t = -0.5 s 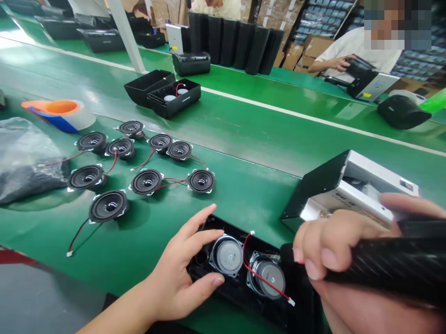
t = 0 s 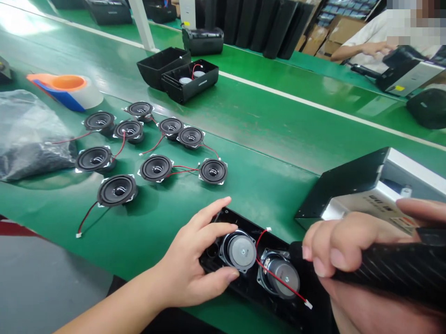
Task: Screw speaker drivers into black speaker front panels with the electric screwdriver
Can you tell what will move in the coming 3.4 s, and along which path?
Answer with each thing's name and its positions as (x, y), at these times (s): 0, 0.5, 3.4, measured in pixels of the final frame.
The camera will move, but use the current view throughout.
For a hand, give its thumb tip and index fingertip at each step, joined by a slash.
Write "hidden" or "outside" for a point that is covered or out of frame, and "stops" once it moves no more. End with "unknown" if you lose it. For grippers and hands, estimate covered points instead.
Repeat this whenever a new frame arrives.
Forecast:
round speaker driver with red wire: (280, 276) (280, 280) (272, 282)
left hand: (234, 270)/(237, 229) (237, 273)/(236, 229) (241, 283)/(237, 234)

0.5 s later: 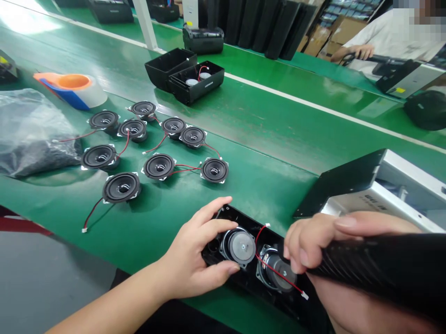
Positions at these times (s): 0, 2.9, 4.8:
black speaker front panel with drivers: (259, 267) (254, 262) (364, 292)
round speaker driver with red wire: (240, 246) (238, 249) (251, 251)
round speaker driver with red wire: (277, 271) (269, 274) (390, 303)
left hand: (237, 268)/(236, 226) (241, 276)/(237, 230) (237, 256)/(252, 232)

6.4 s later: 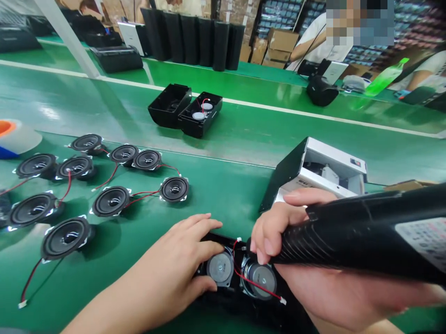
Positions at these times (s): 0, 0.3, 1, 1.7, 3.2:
black electric screwdriver: (362, 237) (352, 235) (334, 262) hidden outside
black speaker front panel with drivers: (240, 281) (239, 281) (232, 299) outside (306, 314)
round speaker driver with red wire: (260, 279) (259, 280) (256, 300) outside (324, 309)
left hand: (207, 279)/(225, 258) (208, 277)/(226, 258) (214, 287)/(226, 259) (206, 279)/(224, 254) (201, 267)/(222, 249)

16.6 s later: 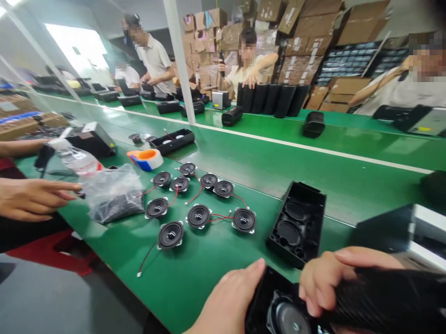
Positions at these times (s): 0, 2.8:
black speaker front panel with drivers: (303, 317) outside

